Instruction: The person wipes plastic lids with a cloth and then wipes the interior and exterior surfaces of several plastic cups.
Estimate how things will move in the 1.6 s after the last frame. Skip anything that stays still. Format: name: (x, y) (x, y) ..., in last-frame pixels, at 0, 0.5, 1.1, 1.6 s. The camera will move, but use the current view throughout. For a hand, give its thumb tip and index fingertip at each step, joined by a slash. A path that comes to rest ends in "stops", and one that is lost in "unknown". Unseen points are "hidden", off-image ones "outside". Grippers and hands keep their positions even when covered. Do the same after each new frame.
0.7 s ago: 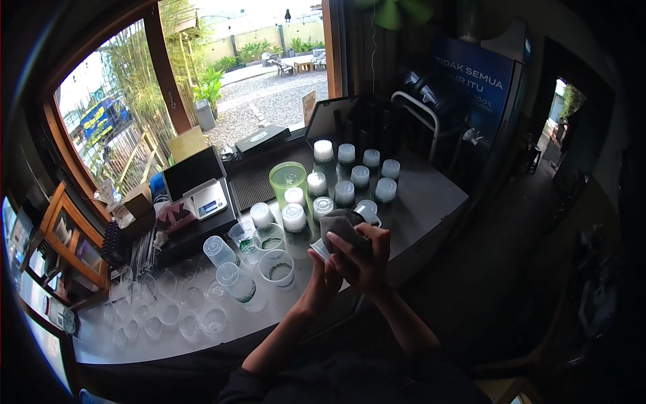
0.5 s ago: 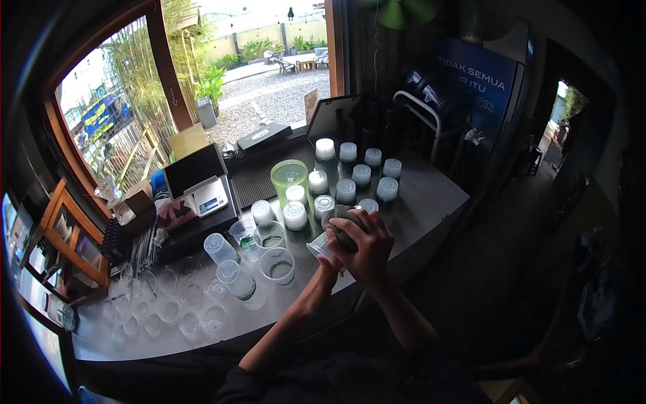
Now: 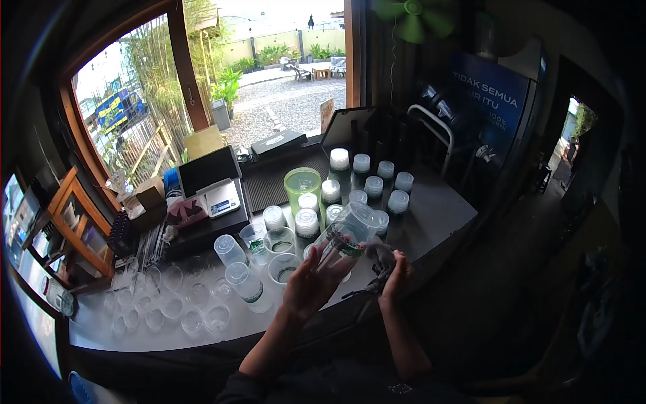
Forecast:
clear plastic cup with green logo: (346, 237) (358, 259) (332, 257) (327, 254)
dark gray cloth: (381, 265) (352, 231) (372, 275) (361, 280)
left hand: (313, 246)/(346, 236) (328, 249)/(349, 251) (322, 236)/(337, 238) (316, 234)/(331, 236)
right hand: (397, 253)/(390, 252) (380, 250)/(366, 231) (383, 281)/(385, 282) (369, 288)/(373, 274)

